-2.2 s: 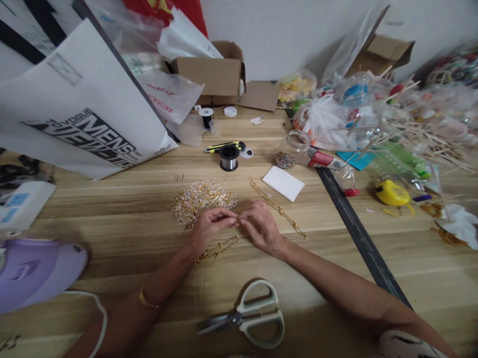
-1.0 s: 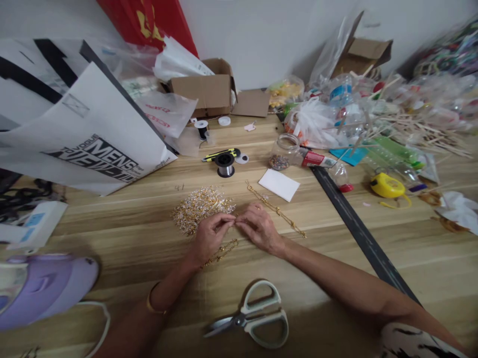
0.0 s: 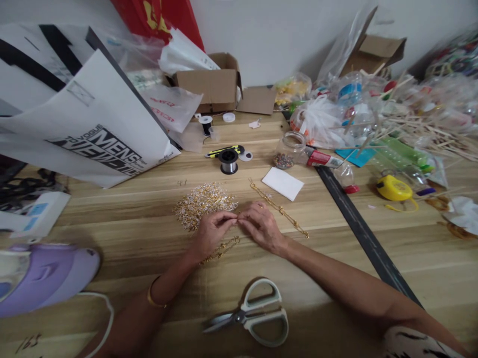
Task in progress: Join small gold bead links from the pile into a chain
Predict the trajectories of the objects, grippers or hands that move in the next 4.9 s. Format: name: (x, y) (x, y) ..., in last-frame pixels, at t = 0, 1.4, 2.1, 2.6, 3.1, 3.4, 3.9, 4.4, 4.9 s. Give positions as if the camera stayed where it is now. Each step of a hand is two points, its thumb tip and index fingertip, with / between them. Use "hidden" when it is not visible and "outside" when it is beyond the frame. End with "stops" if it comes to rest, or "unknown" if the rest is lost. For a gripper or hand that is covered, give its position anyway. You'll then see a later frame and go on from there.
small gold bead link piece: (238, 218) (236, 218) (240, 217) (246, 209) (245, 209) (244, 209) (242, 213) (241, 214) (239, 217)
right hand: (241, 221)/(239, 223) (241, 220)/(238, 223) (244, 217)/(242, 220) (249, 209)/(247, 212) (248, 210)/(247, 213) (248, 211)/(246, 214) (245, 215)/(244, 217) (246, 215)/(245, 217) (243, 221)/(241, 223)

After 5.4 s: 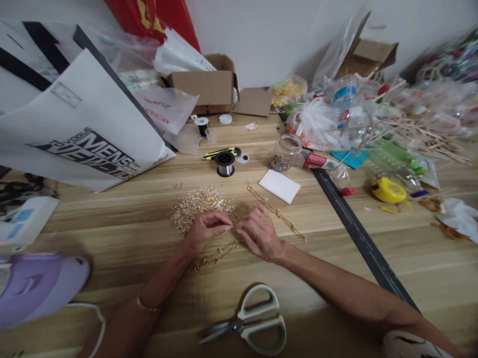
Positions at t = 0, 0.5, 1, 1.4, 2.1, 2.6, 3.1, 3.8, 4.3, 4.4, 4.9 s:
left hand: (232, 229)/(230, 226) (232, 228)/(229, 224) (232, 227)/(230, 219) (230, 224)/(231, 217) (230, 224)/(235, 219) (231, 226)/(237, 222) (231, 227)/(238, 222) stops

